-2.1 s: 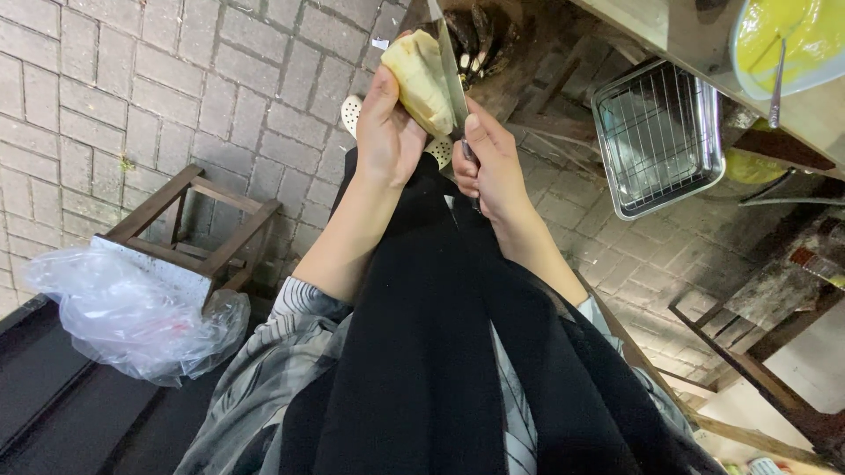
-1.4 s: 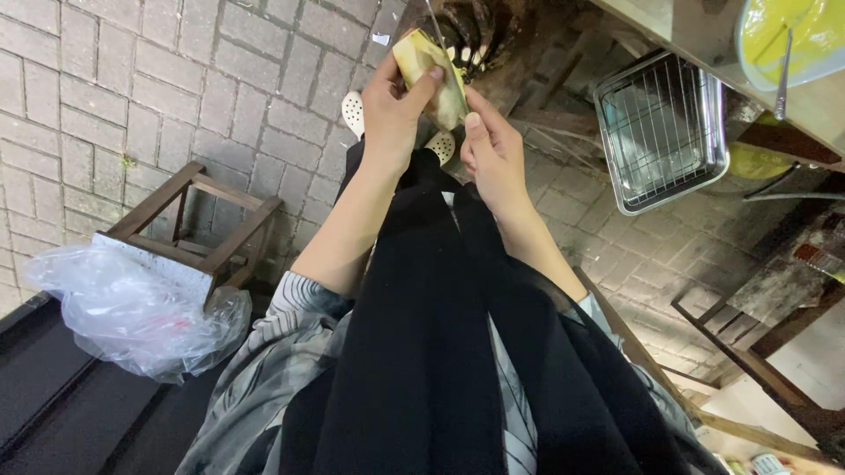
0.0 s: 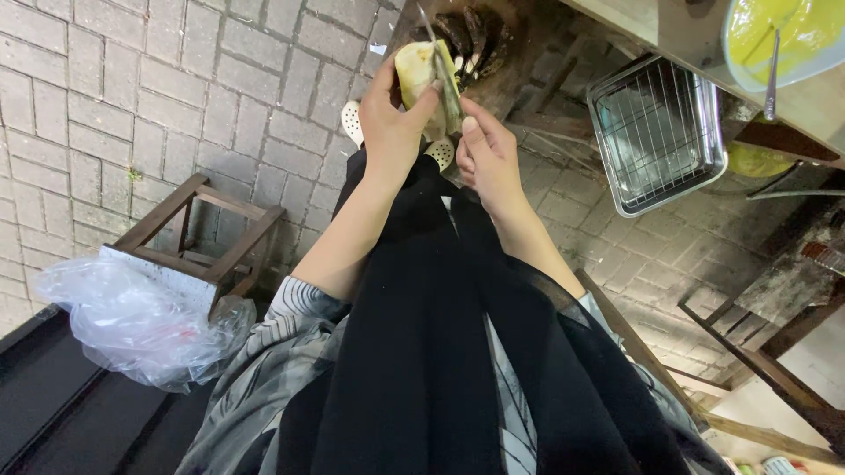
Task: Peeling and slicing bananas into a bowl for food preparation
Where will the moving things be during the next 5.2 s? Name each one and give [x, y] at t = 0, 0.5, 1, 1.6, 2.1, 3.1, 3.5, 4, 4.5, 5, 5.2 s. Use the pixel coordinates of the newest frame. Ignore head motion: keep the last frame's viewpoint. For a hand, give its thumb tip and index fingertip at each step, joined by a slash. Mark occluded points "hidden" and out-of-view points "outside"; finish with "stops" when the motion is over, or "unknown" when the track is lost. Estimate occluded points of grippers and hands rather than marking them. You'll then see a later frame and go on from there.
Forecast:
kitchen knife: [450, 90] [493, 91] [456, 106] [465, 92] [451, 91] [466, 96] [449, 100] [468, 96] [457, 92] [474, 92] [487, 90]
banana: [417, 79] [416, 73] [422, 77] [422, 86] [416, 69] [417, 82] [426, 83] [430, 88] [431, 78] [438, 85] [439, 96]
banana peel: [446, 71] [444, 76] [447, 75] [444, 60] [443, 62] [435, 54] [459, 73] [468, 68] [457, 65] stops
left hand: [436, 86]/[414, 54] [433, 73]/[422, 49] [434, 73]/[426, 50] [430, 79]/[418, 46] [426, 60]/[411, 50] [416, 71]/[416, 49] [438, 78]/[431, 53] [444, 85]/[434, 44] [430, 71]/[426, 41] [438, 70]/[434, 45] [437, 80]/[434, 52]
right hand: [467, 120]/[459, 96] [502, 108]/[474, 83] [466, 127]/[458, 98] [478, 110]/[462, 92] [464, 122]/[451, 94] [475, 114]/[478, 138] [464, 123]/[460, 96] [478, 116]/[460, 97] [469, 119]/[462, 92] [480, 116]/[466, 103] [497, 108]/[490, 131]

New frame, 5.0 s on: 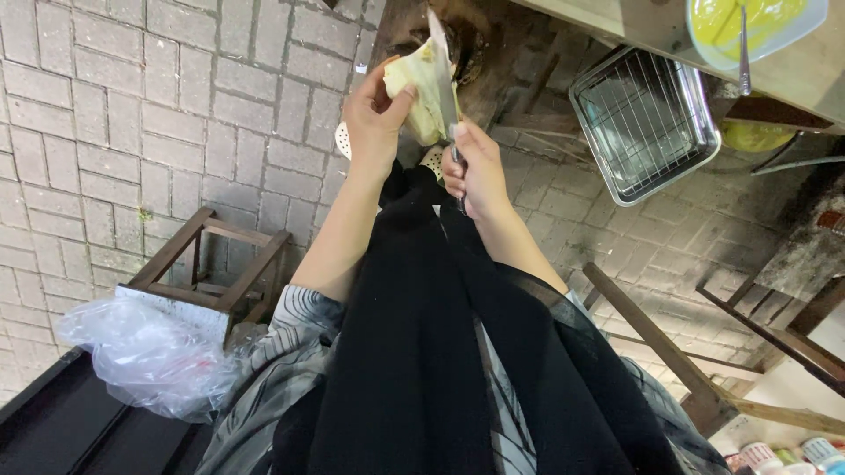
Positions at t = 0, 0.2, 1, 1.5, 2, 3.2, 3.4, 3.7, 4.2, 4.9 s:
kitchen knife: [448, 103] [460, 99] [427, 109] [435, 106] [446, 100] [439, 95] [442, 95] [427, 90] [421, 98] [458, 99]
banana: [412, 100] [415, 110] [408, 94] [413, 93] [410, 100] [401, 87] [399, 85] [399, 90] [386, 90] [400, 85]
banana peel: [433, 74] [432, 79] [433, 86] [447, 77] [449, 70] [435, 65] [430, 63] [401, 48] [409, 52] [418, 48]
left hand: [410, 86]/[404, 62] [411, 95]/[405, 69] [402, 83]/[389, 54] [414, 86]/[402, 57] [408, 87]/[399, 53] [409, 71]/[391, 59] [405, 66]/[384, 61] [393, 67]/[402, 69] [387, 75]/[380, 84] [396, 64]/[386, 55]
right hand: [456, 125]/[442, 114] [472, 115]/[468, 138] [434, 140]/[428, 124] [444, 124]/[441, 133] [455, 114]/[460, 134] [447, 111]/[444, 122] [441, 119]/[435, 106] [438, 121]/[455, 79] [439, 128]/[450, 89] [470, 107]/[450, 99]

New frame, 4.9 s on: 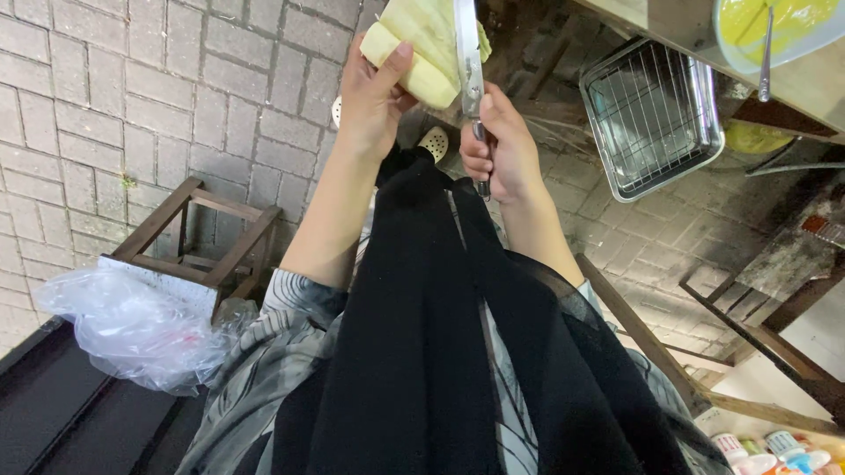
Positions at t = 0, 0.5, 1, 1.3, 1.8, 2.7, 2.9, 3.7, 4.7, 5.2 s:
kitchen knife: [471, 87] [466, 90] [465, 81] [460, 81] [457, 81] [480, 94] [459, 98] [517, 61] [436, 57] [401, 114]
banana: [411, 69] [404, 81] [397, 117] [391, 126] [408, 102] [409, 98] [414, 103] [380, 142] [360, 102] [400, 98]
banana peel: [433, 29] [429, 43] [410, 59] [403, 67] [408, 59] [435, 57] [422, 65] [487, 48] [412, 56] [412, 56]
left hand: [409, 46]/[398, 34] [406, 58]/[407, 54] [395, 100]/[398, 88] [391, 118]/[397, 89] [405, 90]/[402, 75] [400, 89]/[401, 74] [421, 88]/[409, 71] [384, 142]/[401, 120] [347, 86]/[362, 68] [386, 74]/[403, 56]
right hand: [483, 97]/[463, 86] [477, 107]/[463, 89] [478, 91]/[464, 78] [473, 93]/[457, 88] [462, 99]/[448, 86] [490, 106]/[474, 100] [468, 115]/[453, 109] [525, 72]/[511, 63] [444, 75]/[449, 61] [414, 131]/[423, 78]

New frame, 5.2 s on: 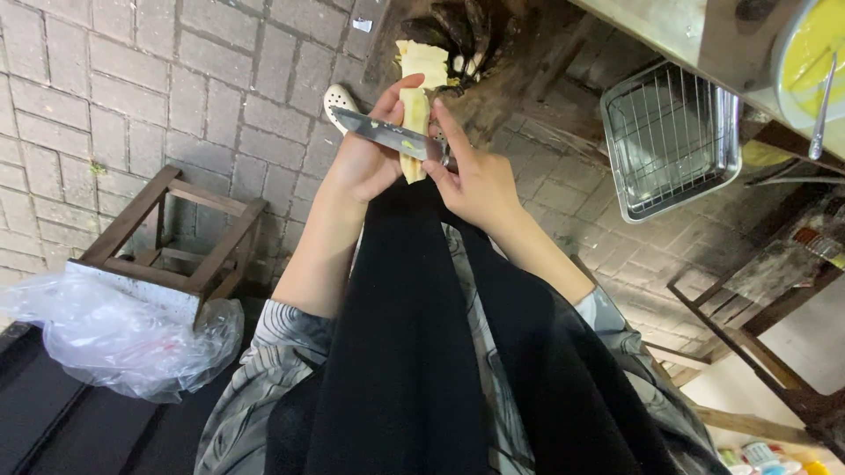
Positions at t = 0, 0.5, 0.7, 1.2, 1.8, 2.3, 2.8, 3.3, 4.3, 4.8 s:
kitchen knife: [415, 144] [424, 159] [422, 162] [417, 154] [409, 144] [413, 135] [420, 117] [439, 92] [425, 66] [433, 66]
banana: [415, 129] [421, 142] [421, 146] [422, 146] [415, 118] [419, 116] [433, 116] [422, 137] [384, 126] [387, 107]
left hand: [400, 105]/[420, 81] [415, 115]/[432, 101] [410, 116]/[431, 102] [410, 114]/[426, 101] [412, 121]/[419, 86] [419, 127]/[422, 95] [420, 126]/[433, 98] [406, 115]/[430, 104] [363, 104]/[379, 91] [366, 88]/[375, 75]
right hand: [428, 163]/[441, 105] [439, 176]/[450, 121] [444, 180]/[444, 126] [442, 180]/[442, 135] [436, 176]/[445, 125] [442, 170]/[444, 123] [444, 157]/[449, 113] [450, 121]/[438, 99] [431, 72]/[438, 49] [441, 76]/[465, 40]

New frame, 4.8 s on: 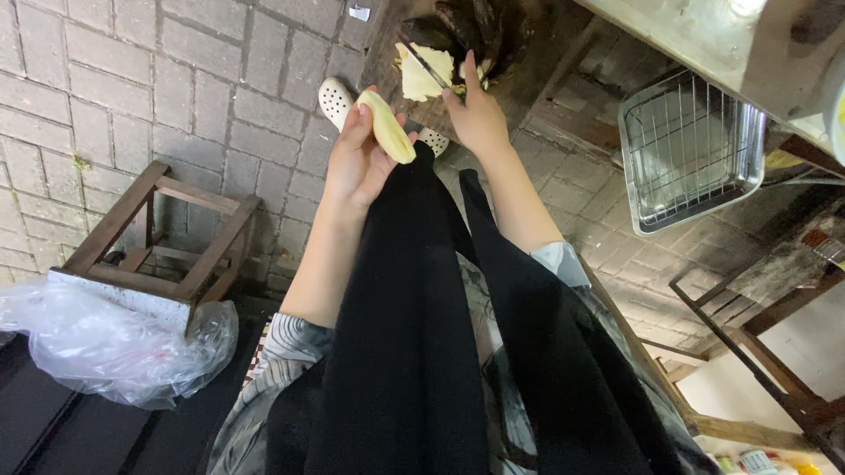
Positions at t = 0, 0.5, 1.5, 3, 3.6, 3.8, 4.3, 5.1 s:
kitchen knife: [437, 78] [432, 204] [489, 322] hidden [457, 310] [459, 314] [469, 306] [465, 286]
banana: [387, 127] [409, 120] [472, 214] [440, 216] [441, 203] [443, 205] [451, 216] [471, 249]
left hand: [363, 107]/[373, 90] [389, 93]/[422, 84] [455, 193]/[471, 122] [400, 191]/[407, 107] [421, 157]/[441, 137] [423, 160]/[444, 137] [431, 172]/[446, 146] [449, 209]/[467, 173]
right hand: [446, 89]/[473, 49] [462, 232]/[475, 162] [517, 354]/[557, 278] [570, 326]/[555, 209] [498, 335]/[486, 271] [502, 338]/[487, 277] [508, 342]/[493, 275] [512, 324]/[511, 264]

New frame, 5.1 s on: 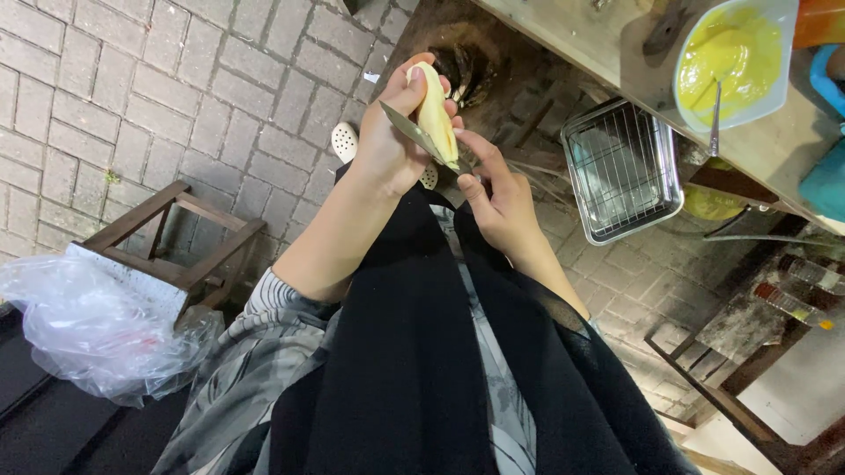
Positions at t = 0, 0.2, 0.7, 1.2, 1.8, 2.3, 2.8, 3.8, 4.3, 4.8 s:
kitchen knife: [430, 148] [427, 139] [421, 130] [422, 122] [420, 108] [448, 135] [449, 135] [452, 134] [452, 130] hidden
banana: [434, 113] [437, 116] [434, 119] [433, 120] [442, 120] [448, 120] [451, 117] [448, 118] [449, 111] [463, 121]
left hand: [420, 70]/[432, 60] [422, 73]/[435, 63] [402, 72]/[423, 64] [408, 91]/[414, 70] [441, 94]/[439, 71] [441, 104]/[447, 78] [444, 100]/[450, 75] [436, 89]/[450, 72] [441, 101]/[442, 84] [454, 111]/[451, 90]
right hand: [462, 175]/[461, 136] [461, 173]/[462, 135] [459, 169]/[462, 126] [458, 168]/[462, 126] [456, 167]/[465, 128] [468, 165]/[472, 130] [466, 162]/[470, 128] [465, 156]/[461, 135] [464, 155]/[465, 128] [473, 165]/[480, 138]

